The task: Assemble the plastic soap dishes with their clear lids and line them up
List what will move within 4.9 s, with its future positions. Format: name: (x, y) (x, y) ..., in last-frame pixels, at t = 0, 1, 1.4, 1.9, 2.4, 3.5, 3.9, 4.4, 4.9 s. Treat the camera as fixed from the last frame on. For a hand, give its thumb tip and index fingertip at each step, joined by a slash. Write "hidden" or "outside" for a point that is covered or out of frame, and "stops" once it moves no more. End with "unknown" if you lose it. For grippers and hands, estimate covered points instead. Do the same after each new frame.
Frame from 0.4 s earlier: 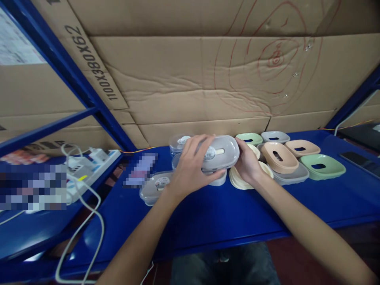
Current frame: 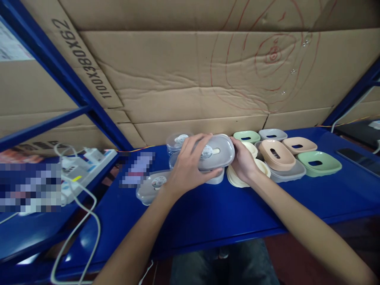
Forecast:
grey soap dish: (214, 153) (214, 153) (214, 153) (213, 154) (215, 149) (214, 148) (214, 150) (182, 172) (144, 223)
clear lid with sticker: (212, 150) (212, 151) (212, 152) (211, 151) (214, 146) (214, 144) (213, 146) (181, 168) (142, 219)
left hand: (220, 168)/(216, 136) (218, 168)/(214, 138) (218, 168)/(215, 139) (219, 168)/(214, 138) (213, 155)/(200, 128) (203, 142)/(204, 141) (203, 144)/(201, 140) (158, 156)/(166, 147) (119, 213)/(130, 208)
right hand: (228, 136)/(225, 142) (228, 136)/(225, 143) (227, 137)/(224, 143) (226, 135)/(220, 142) (225, 137)/(225, 139) (222, 140)/(222, 139) (221, 140)/(223, 139) (236, 129)/(224, 134) (232, 130)/(221, 138)

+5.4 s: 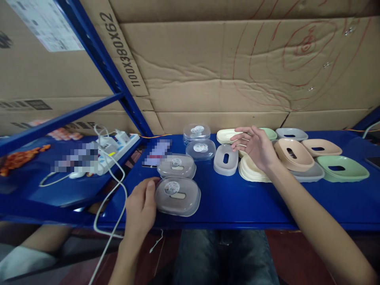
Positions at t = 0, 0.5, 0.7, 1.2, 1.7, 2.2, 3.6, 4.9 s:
grey soap dish: (178, 197) (182, 196) (178, 195) (176, 192) (177, 192) (182, 186) (177, 172) (177, 172)
clear lid with sticker: (177, 194) (181, 193) (177, 192) (176, 189) (177, 188) (182, 182) (176, 168) (176, 168)
grey soap dish with clear lid: (176, 167) (176, 167) (176, 167) (176, 167) (176, 167) (179, 161) (181, 150) (181, 150)
grey soap dish: (226, 159) (226, 159) (226, 159) (226, 159) (226, 159) (226, 169) (230, 167) (230, 167)
cream soap dish base: (256, 168) (256, 168) (256, 168) (256, 168) (256, 168) (256, 168) (256, 168) (268, 167)
clear lid with sticker: (200, 149) (200, 149) (200, 149) (200, 149) (200, 149) (208, 148) (213, 147) (215, 146)
left hand: (151, 182)/(159, 182) (188, 209)/(185, 170) (185, 203)/(185, 171) (185, 198)/(182, 169) (185, 197)/(183, 169) (192, 190)/(189, 165) (211, 159)/(213, 139) (214, 152)/(218, 133)
right hand: (252, 121)/(237, 131) (253, 121)/(238, 131) (253, 121)/(238, 131) (252, 122)/(237, 133) (235, 136)/(232, 138) (215, 164)/(216, 151) (238, 146)/(237, 144) (258, 174)/(256, 160)

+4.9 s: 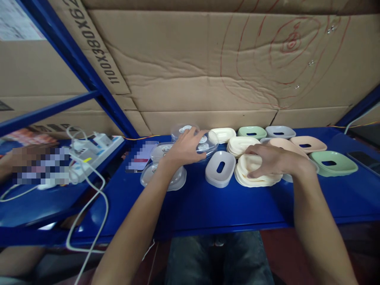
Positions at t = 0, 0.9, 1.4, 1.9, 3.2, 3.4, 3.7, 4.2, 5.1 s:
grey soap dish: (220, 169) (220, 169) (224, 165) (218, 138) (220, 138) (221, 136) (224, 139) (223, 145) (220, 143)
cream soap dish base: (257, 169) (258, 168) (258, 168) (262, 151) (222, 153) (221, 150) (223, 151) (223, 153) (218, 146)
left hand: (204, 153)/(208, 133) (219, 158)/(210, 147) (227, 180)/(222, 166) (214, 142)/(212, 144) (215, 141)/(215, 141) (213, 140)/(217, 140) (216, 144)/(221, 145) (227, 155)/(218, 143) (215, 145)/(212, 133)
right hand: (249, 174)/(247, 160) (248, 173)/(244, 159) (248, 173)/(244, 159) (251, 153)/(246, 136) (224, 153)/(219, 153) (220, 153)/(224, 145) (218, 152)/(231, 128) (218, 152)/(230, 138) (225, 146)/(226, 135)

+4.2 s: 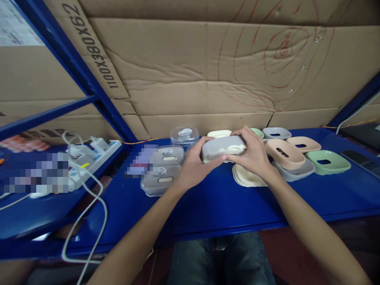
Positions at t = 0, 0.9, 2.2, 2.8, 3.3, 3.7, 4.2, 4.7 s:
grey soap dish: (223, 146) (220, 145) (217, 146) (220, 142) (209, 144) (199, 134) (182, 129) (182, 128)
cream soap dish base: (225, 154) (220, 147) (218, 147) (220, 148) (209, 145) (200, 135) (183, 130) (183, 129)
clear lid with sticker: (203, 151) (203, 151) (203, 151) (203, 151) (203, 151) (203, 151) (197, 152) (215, 142)
left hand: (228, 156)/(218, 144) (215, 146)/(211, 135) (198, 130)/(216, 133) (216, 145)/(213, 135) (201, 137)/(202, 134) (193, 136)/(185, 121) (170, 126)/(172, 119) (157, 123)/(169, 115)
right hand: (218, 154)/(230, 140) (225, 147)/(225, 137) (238, 131)/(223, 129) (228, 140)/(229, 140) (222, 154)/(217, 149) (227, 139)/(227, 125) (203, 167)/(192, 143) (212, 153)/(211, 137)

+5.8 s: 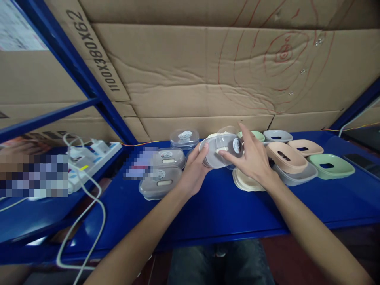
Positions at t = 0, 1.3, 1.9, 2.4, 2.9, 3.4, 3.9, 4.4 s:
grey soap dish: (218, 151) (216, 152) (218, 154) (216, 153) (217, 152) (218, 152) (222, 150) (214, 162)
clear lid with sticker: (230, 143) (220, 150) (219, 151) (218, 152) (219, 151) (219, 151) (224, 152) (214, 162)
left hand: (210, 141)/(217, 139) (214, 146)/(207, 138) (212, 145)/(210, 139) (215, 146)/(209, 139) (217, 148)/(210, 138) (218, 151)/(210, 138) (224, 161)/(214, 134) (205, 145)/(203, 144)
right hand: (219, 152)/(235, 124) (217, 175)/(216, 135) (216, 173)/(217, 136) (214, 173)/(217, 135) (215, 173)/(218, 135) (227, 149)/(226, 129) (236, 144)/(236, 139) (218, 157)/(222, 151)

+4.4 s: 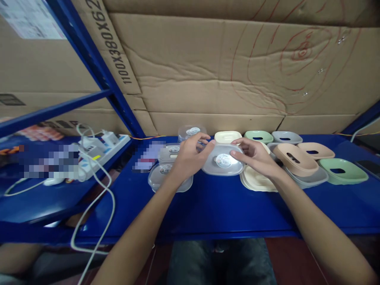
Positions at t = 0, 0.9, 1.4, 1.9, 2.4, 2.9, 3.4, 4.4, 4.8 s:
grey soap dish: (223, 160) (215, 175) stops
clear lid with sticker: (223, 159) (215, 171) stops
cream soap dish base: (260, 177) (260, 177) (260, 177) (260, 177) (259, 173) (260, 171) (247, 154) (221, 145) (215, 133)
peach soap dish: (296, 159) (296, 159) (296, 159) (296, 159) (296, 159) (296, 159) (296, 159) (290, 145) (235, 134)
left hand: (216, 142)/(213, 141) (216, 157)/(217, 161) (214, 155)/(216, 156) (215, 152)/(215, 155) (214, 150)/(215, 154) (214, 150)/(215, 154) (225, 144)/(226, 142) (213, 140)/(215, 134) (215, 135)/(220, 125)
right hand: (228, 155)/(231, 149) (244, 234)/(211, 232) unknown

